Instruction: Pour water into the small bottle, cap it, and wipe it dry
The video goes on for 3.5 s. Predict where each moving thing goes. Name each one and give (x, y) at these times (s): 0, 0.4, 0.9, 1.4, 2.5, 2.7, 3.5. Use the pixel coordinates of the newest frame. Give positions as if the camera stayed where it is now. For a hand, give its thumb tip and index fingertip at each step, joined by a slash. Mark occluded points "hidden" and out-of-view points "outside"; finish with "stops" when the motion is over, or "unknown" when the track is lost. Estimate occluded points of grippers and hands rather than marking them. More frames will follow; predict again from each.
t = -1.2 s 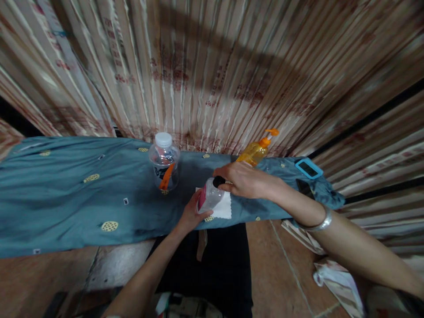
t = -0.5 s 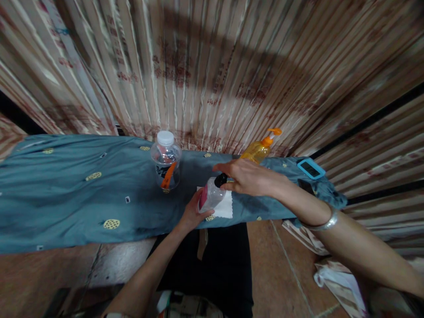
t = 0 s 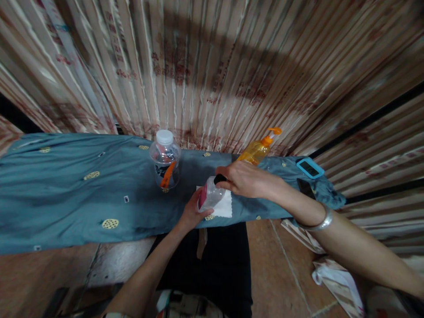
white wiping cloth: (221, 204) (221, 204) (221, 204) (220, 210) (223, 190) (221, 189) (219, 195)
left hand: (213, 210)/(205, 189) (213, 210)/(204, 189) (213, 210)/(202, 185) (219, 207)/(209, 182) (218, 208)/(214, 186) (219, 209)/(215, 186) (220, 212)/(215, 191)
right hand: (217, 184)/(221, 180) (214, 183)/(221, 180) (224, 196)/(230, 184) (215, 204)/(218, 204) (207, 186)/(208, 174) (207, 182)/(210, 175) (211, 185)/(216, 169)

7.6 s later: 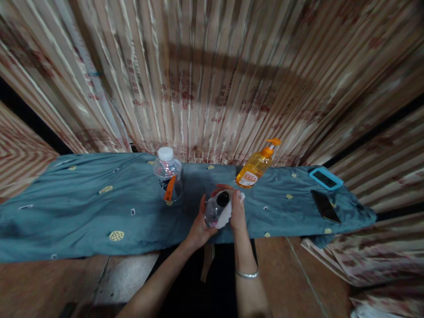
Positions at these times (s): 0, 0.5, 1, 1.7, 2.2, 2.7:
small clear bottle with pink label and black cap: (216, 208) (214, 211) (220, 220) (216, 204) stops
white wiping cloth: (226, 214) (223, 224) (227, 221) (235, 215) (215, 202) (223, 213)
left hand: (222, 226)/(204, 195) (223, 226)/(208, 200) (223, 233)/(216, 208) (220, 220)/(216, 203) (219, 218)/(202, 189) unknown
right hand: (236, 191)/(219, 188) (224, 203)/(220, 201) unknown

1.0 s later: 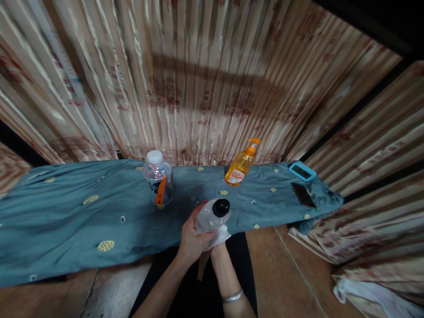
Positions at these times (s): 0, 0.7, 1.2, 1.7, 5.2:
small clear bottle with pink label and black cap: (211, 216) (207, 202) (205, 199) (206, 202) (212, 208)
white wiping cloth: (218, 218) (224, 209) (206, 200) (214, 210) (217, 219)
left hand: (215, 228)/(206, 206) (211, 217)/(206, 202) (211, 215)/(192, 191) unknown

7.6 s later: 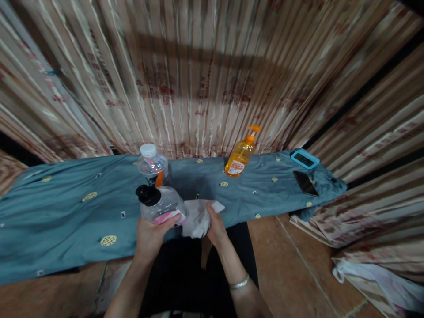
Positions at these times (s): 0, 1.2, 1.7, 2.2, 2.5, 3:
small clear bottle with pink label and black cap: hidden (239, 184) (239, 173) stops
white wiping cloth: (198, 218) (194, 210) stops
right hand: (207, 201)/(202, 200) (234, 192)/(237, 190) (237, 177)/(240, 176) (239, 177)/(243, 175) (235, 181)/(244, 175) (193, 208)/(204, 198)

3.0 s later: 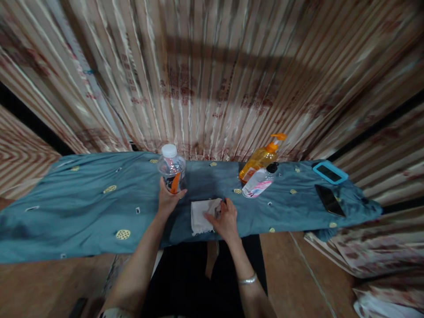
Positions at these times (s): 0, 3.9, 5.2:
white wiping cloth: (205, 216) (206, 196) hidden
large clear water bottle with white cap and orange handle: (172, 173) (206, 185) (209, 200)
right hand: (205, 212)/(217, 203) (201, 207)/(216, 186) unknown

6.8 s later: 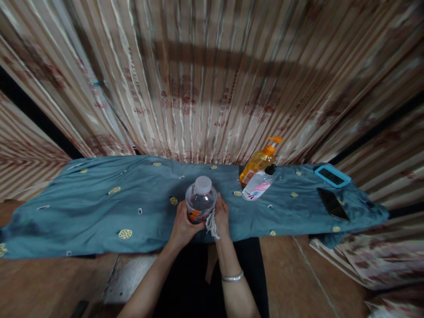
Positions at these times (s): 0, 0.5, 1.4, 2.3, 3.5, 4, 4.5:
white wiping cloth: (212, 223) (203, 224) (202, 219) (198, 226) (205, 230) (201, 231) (198, 232)
large clear water bottle with white cap and orange handle: (201, 201) (198, 200) (194, 196) (193, 197) (201, 202) (201, 207) hidden
left hand: (204, 220)/(194, 202) (207, 220)/(193, 198) (208, 216)/(199, 197) (205, 218)/(190, 194) (206, 221)/(189, 197) (211, 231)/(199, 210) unknown
right hand: (217, 190)/(209, 195) (215, 195)/(205, 187) (211, 189)/(201, 179) (207, 196)/(204, 181) (215, 196)/(205, 195) unknown

